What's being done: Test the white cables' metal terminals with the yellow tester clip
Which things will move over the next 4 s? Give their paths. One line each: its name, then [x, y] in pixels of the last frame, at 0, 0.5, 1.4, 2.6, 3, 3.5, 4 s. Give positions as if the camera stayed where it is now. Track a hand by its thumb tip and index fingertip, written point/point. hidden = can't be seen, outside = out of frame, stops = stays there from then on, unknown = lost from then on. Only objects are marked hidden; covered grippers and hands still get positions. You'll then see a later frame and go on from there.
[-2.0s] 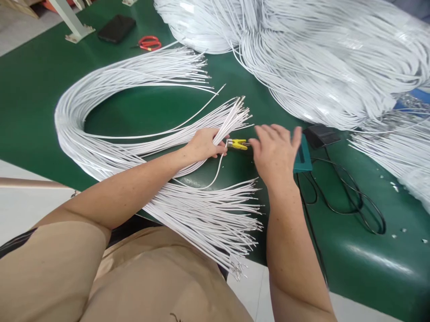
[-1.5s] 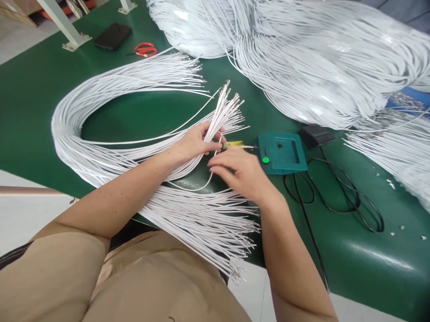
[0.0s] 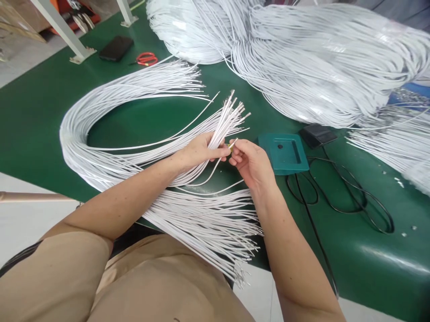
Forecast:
left hand: [231, 153]/[224, 147] [230, 156]/[226, 149] [229, 152]/[233, 139] [222, 157]/[223, 145] [221, 152]/[221, 139] [226, 144]/[224, 141] [231, 153]/[224, 149]
right hand: [234, 142]/[234, 145] [237, 134]/[234, 150] [235, 144]/[229, 152] [244, 146]/[240, 139] [253, 140]/[258, 129] [214, 172]/[215, 182] [233, 141]/[232, 144]

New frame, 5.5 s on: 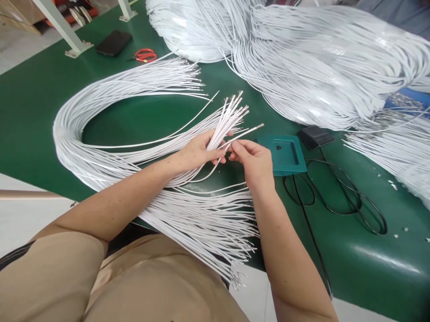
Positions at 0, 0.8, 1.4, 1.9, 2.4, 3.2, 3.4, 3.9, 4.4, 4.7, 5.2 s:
left hand: [228, 155]/[232, 138] [222, 154]/[223, 140] [222, 156]/[223, 144] [224, 150]/[221, 146] [229, 158]/[227, 154] [230, 155]/[224, 147] [229, 153]/[224, 144] [229, 154]/[231, 137] [226, 155]/[232, 141] [223, 153]/[224, 141] [221, 156]/[221, 143]
right hand: [232, 141]/[230, 145] [243, 148]/[236, 149] [257, 141]/[263, 130] [206, 173]/[204, 175] [242, 135]/[242, 143] [232, 140]/[231, 145] [234, 137]/[233, 147] [235, 138]/[231, 145] [233, 144]/[230, 152] [234, 146]/[231, 145] [247, 148]/[240, 153]

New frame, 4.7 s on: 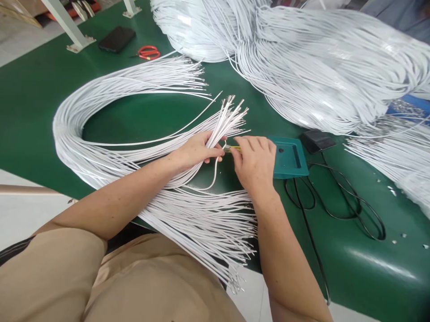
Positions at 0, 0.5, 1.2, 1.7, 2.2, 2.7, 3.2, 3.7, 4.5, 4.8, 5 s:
left hand: [225, 154]/[227, 142] [222, 157]/[223, 144] [224, 156]/[225, 144] [229, 148]/[227, 143] [231, 149]/[226, 147] [231, 159]/[223, 153] [233, 160]/[227, 153] [231, 155]/[225, 150] [226, 154]/[227, 142] stops
right hand: [236, 148]/[234, 146] [249, 150]/[241, 155] [256, 142]/[260, 132] [212, 177]/[215, 188] [232, 146]/[234, 153] [236, 143]/[233, 145] [241, 136]/[235, 149] [241, 140]/[234, 145] [241, 149]/[239, 145] [245, 151]/[240, 151] [246, 149]/[240, 151]

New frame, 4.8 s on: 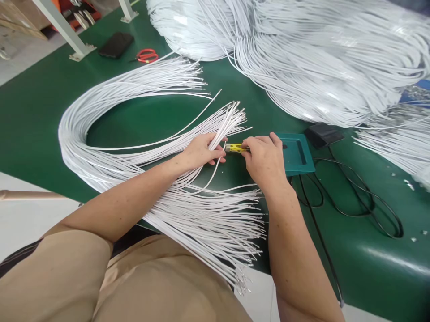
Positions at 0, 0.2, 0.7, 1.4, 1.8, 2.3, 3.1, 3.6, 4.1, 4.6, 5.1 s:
left hand: [226, 154]/[227, 142] [225, 154]/[226, 142] [227, 156]/[226, 144] [231, 149]/[228, 144] [230, 154]/[223, 146] [233, 155]/[225, 150] [233, 154]/[226, 146] [232, 154]/[236, 139] [227, 154]/[228, 142] [227, 157]/[223, 144] [226, 155]/[223, 141]
right hand: [247, 150]/[242, 150] [248, 147]/[242, 150] [262, 140]/[270, 126] [227, 157]/[224, 166] [228, 146]/[228, 151] [236, 140]/[232, 142] [243, 134]/[234, 146] [234, 143]/[231, 146] [245, 147]/[241, 145] [249, 146]/[242, 149] [261, 140]/[267, 128]

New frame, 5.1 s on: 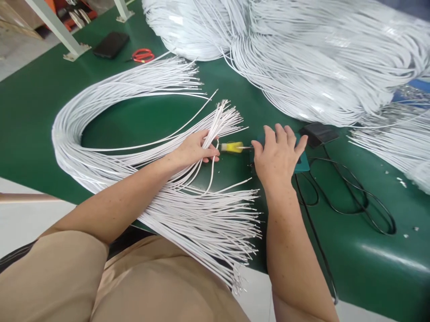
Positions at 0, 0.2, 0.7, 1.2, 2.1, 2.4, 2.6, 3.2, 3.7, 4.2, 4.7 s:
bundle of white cables: [210, 137] [213, 136] [216, 141] [217, 141] [218, 134] [218, 136] [222, 138] [216, 133] [218, 135] [219, 138] [214, 135]
left hand: [222, 155]/[219, 141] [223, 152]/[220, 145] [227, 159]/[224, 150] [230, 163]/[222, 158] [232, 147]/[227, 144] [234, 151]/[224, 146] [235, 155]/[228, 149] [229, 150]/[224, 138] [229, 152]/[230, 135] [228, 155]/[231, 141] [226, 152]/[224, 139]
right hand: [257, 140]/[262, 127] [218, 161]/[216, 160] [232, 141]/[231, 147] [240, 136]/[242, 141] [234, 138]/[233, 141] [236, 137]/[236, 148] [237, 133]/[234, 149] [236, 137]/[231, 142] [231, 141]/[229, 142] [231, 141]/[228, 142] [239, 145]/[235, 142]

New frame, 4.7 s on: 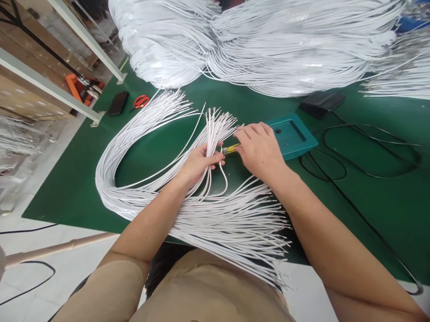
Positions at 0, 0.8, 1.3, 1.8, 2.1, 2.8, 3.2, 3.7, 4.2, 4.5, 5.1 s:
left hand: [226, 156]/[222, 145] [227, 159]/[223, 149] [223, 157]/[218, 149] [224, 157]/[222, 149] [221, 147]/[217, 148] [232, 165]/[219, 157] [231, 160]/[219, 155] [236, 162]/[223, 158] [231, 159]/[225, 145] [229, 159]/[228, 146] [226, 159]/[224, 148]
right hand: [237, 146]/[233, 144] [240, 142]/[239, 141] [229, 157]/[227, 153] [223, 157]/[224, 163] [218, 156]/[226, 162] [219, 153]/[224, 156] [226, 147]/[232, 158] [228, 142]/[231, 156] [228, 146]/[228, 153] [228, 154]/[228, 156] [232, 151]/[230, 153]

